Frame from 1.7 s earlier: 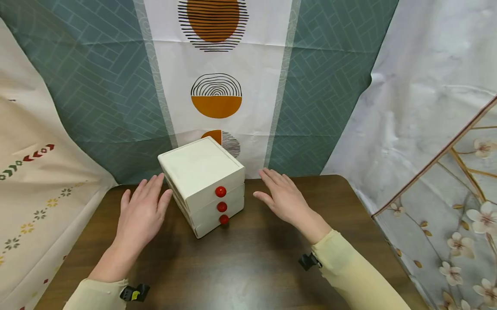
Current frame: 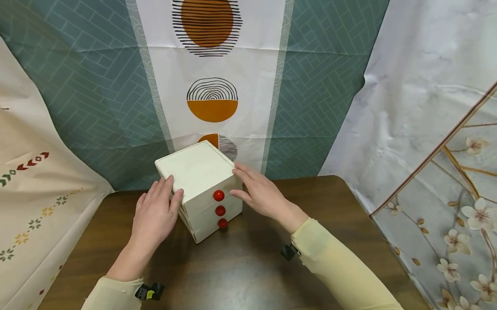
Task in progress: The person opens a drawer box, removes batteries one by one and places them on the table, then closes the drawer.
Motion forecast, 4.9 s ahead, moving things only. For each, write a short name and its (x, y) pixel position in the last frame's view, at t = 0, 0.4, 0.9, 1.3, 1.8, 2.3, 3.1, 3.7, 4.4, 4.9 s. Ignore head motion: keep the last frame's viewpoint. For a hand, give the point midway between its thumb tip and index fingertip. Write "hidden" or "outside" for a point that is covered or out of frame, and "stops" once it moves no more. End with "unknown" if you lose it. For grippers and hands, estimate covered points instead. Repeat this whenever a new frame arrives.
white three-drawer box with red knobs: (201, 189) (203, 188) (204, 188) (205, 188) (212, 187) (217, 186) (225, 186) (229, 185) (233, 185) (236, 184)
white drawer with red knob: (216, 194) (216, 194) (216, 195) (217, 196) (220, 196) (222, 197) (227, 198) (229, 198) (234, 197) (237, 196)
left hand: (174, 184) (175, 183) (175, 183) (176, 182) (182, 179) (185, 177) (192, 174) (196, 172) (202, 170) unknown
right hand: (230, 183) (231, 184) (233, 187) (235, 188) (240, 190) (243, 193) (249, 195) (252, 196) (257, 196) (259, 194)

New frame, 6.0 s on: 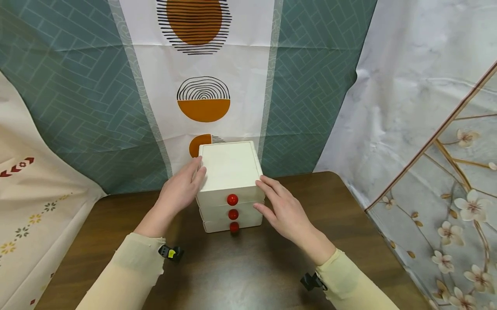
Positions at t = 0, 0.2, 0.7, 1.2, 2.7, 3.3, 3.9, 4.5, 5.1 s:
left hand: (200, 163) (202, 161) (203, 163) (203, 158) (201, 157) (202, 153) unknown

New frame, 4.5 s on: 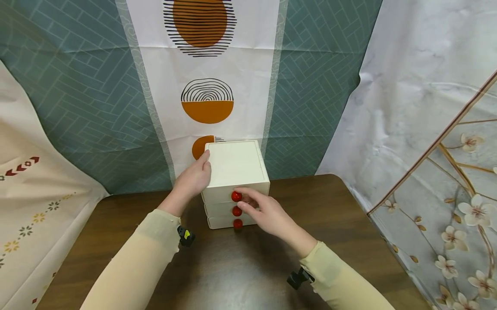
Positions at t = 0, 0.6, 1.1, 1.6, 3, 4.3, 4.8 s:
white drawer with red knob: (236, 193) (236, 193) (236, 194) (236, 194) (236, 200) (237, 206) (237, 209)
right hand: (233, 198) (232, 198) (231, 198) (230, 200) (232, 212) (234, 225) (235, 231)

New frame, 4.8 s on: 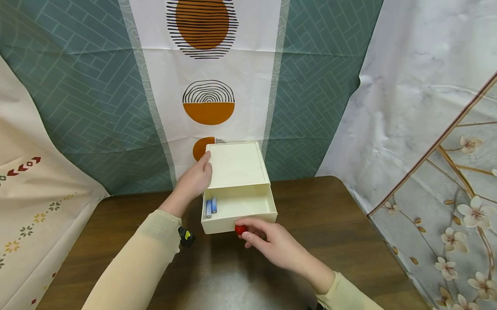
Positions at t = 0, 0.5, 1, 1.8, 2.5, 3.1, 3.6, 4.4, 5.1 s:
right hand: (236, 231) (236, 235) (236, 239) (238, 244) (240, 247) (241, 248) (244, 246) (254, 243) (251, 223)

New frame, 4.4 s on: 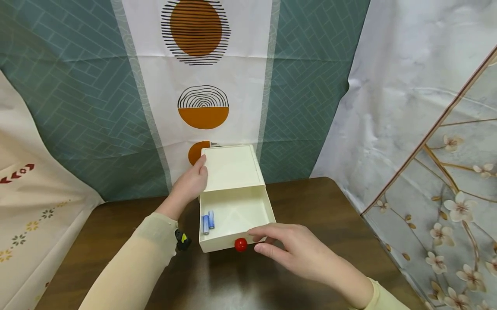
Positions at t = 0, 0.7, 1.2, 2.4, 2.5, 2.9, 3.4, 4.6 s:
right hand: (250, 242) (246, 224) (240, 217) (223, 218) (220, 219) (215, 218) (212, 222) (210, 224)

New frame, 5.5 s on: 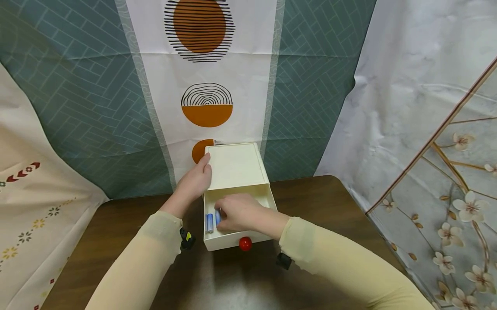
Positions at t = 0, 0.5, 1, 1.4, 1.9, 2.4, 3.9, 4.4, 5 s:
blue battery: (217, 218) (226, 213) (236, 206) (245, 200) (261, 194) (278, 190) (295, 197) (293, 200) (294, 202)
right hand: (218, 222) (223, 217) (233, 211) (242, 202) (259, 196) (275, 192) (292, 199) (292, 202) (292, 203)

